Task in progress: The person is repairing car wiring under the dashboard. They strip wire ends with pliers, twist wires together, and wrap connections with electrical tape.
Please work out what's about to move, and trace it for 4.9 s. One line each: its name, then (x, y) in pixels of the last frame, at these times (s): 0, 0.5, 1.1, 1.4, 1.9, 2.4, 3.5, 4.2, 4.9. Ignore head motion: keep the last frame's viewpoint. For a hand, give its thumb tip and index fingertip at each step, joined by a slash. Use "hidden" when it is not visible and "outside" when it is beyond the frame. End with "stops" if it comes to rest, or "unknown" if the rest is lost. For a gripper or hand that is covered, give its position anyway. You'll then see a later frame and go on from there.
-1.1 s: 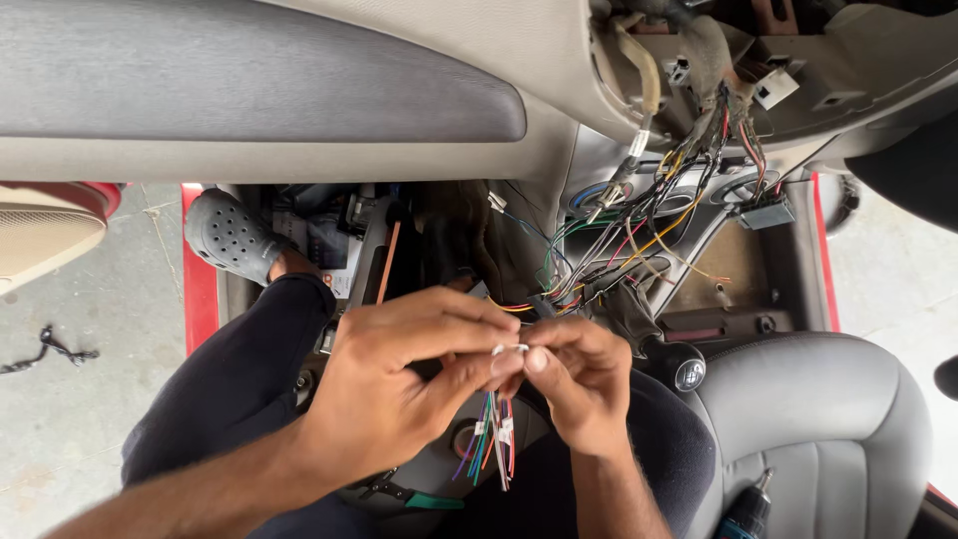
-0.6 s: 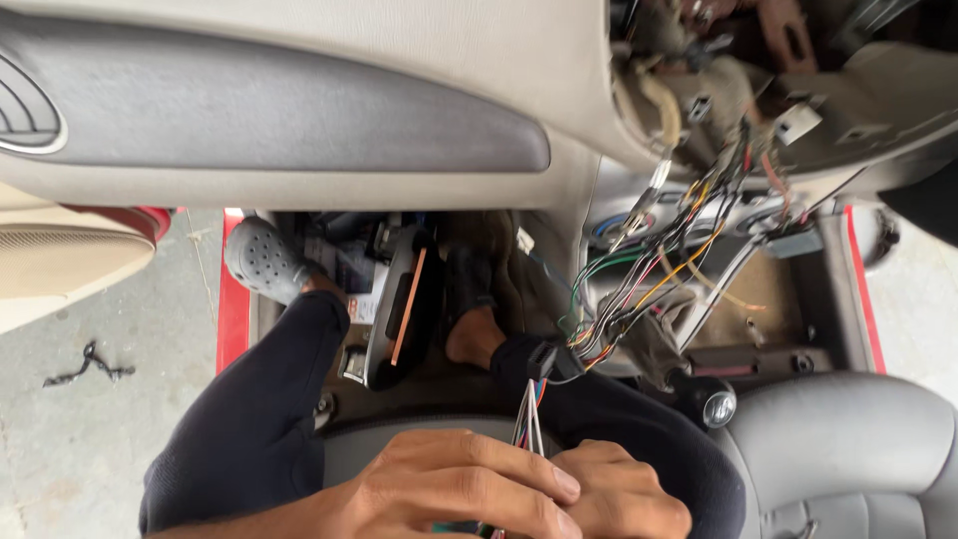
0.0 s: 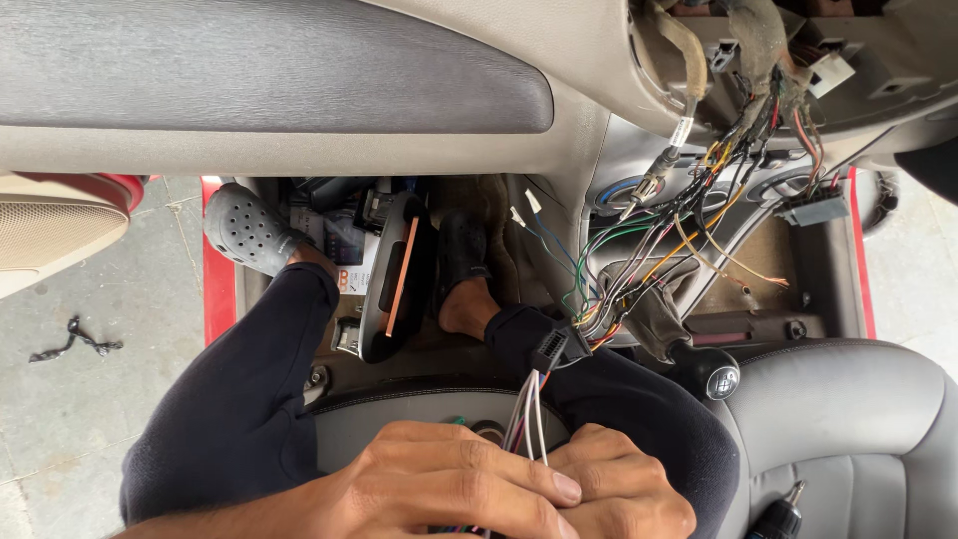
multicolored wiring harness with black connector: (545, 359) (548, 372) (543, 383) (543, 390) (519, 321) (511, 344) (569, 405) (577, 398) (562, 398)
left hand: outside/(540, 528) outside outside outside (503, 364)/(509, 350) (543, 525)/(544, 517) outside outside outside
right hand: (586, 538)/(561, 517) outside/(560, 529) outside/(561, 525) (587, 529)/(562, 521) (552, 347)/(543, 331) (574, 441)/(569, 447) outside outside outside

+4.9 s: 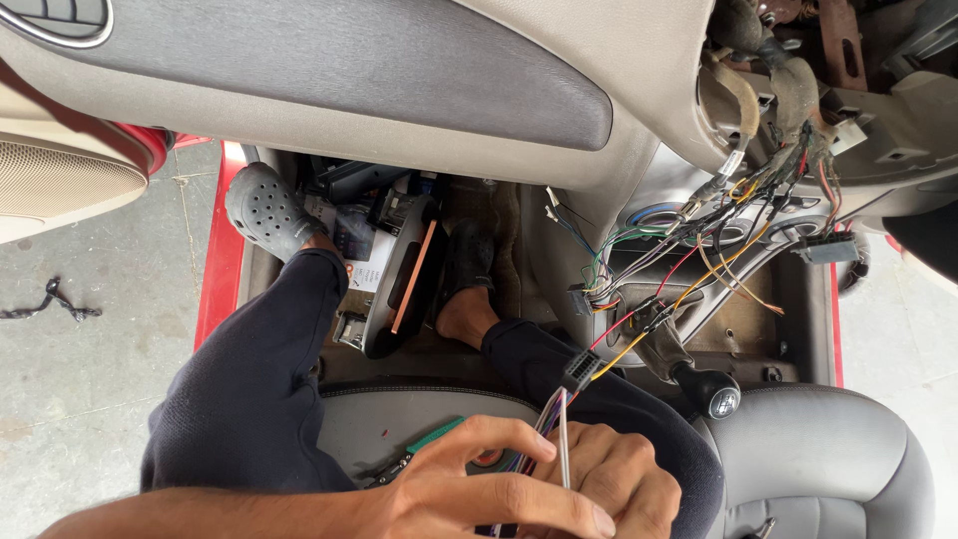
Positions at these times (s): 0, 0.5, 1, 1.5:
multicolored wiring harness with black connector: (578, 374) (581, 374) (554, 344) (563, 317)
left hand: outside (541, 471)/(556, 504) (596, 514)/(599, 511) (555, 369)/(544, 347)
right hand: (638, 536)/(604, 537) outside (563, 464)/(554, 451) (544, 338)/(522, 327)

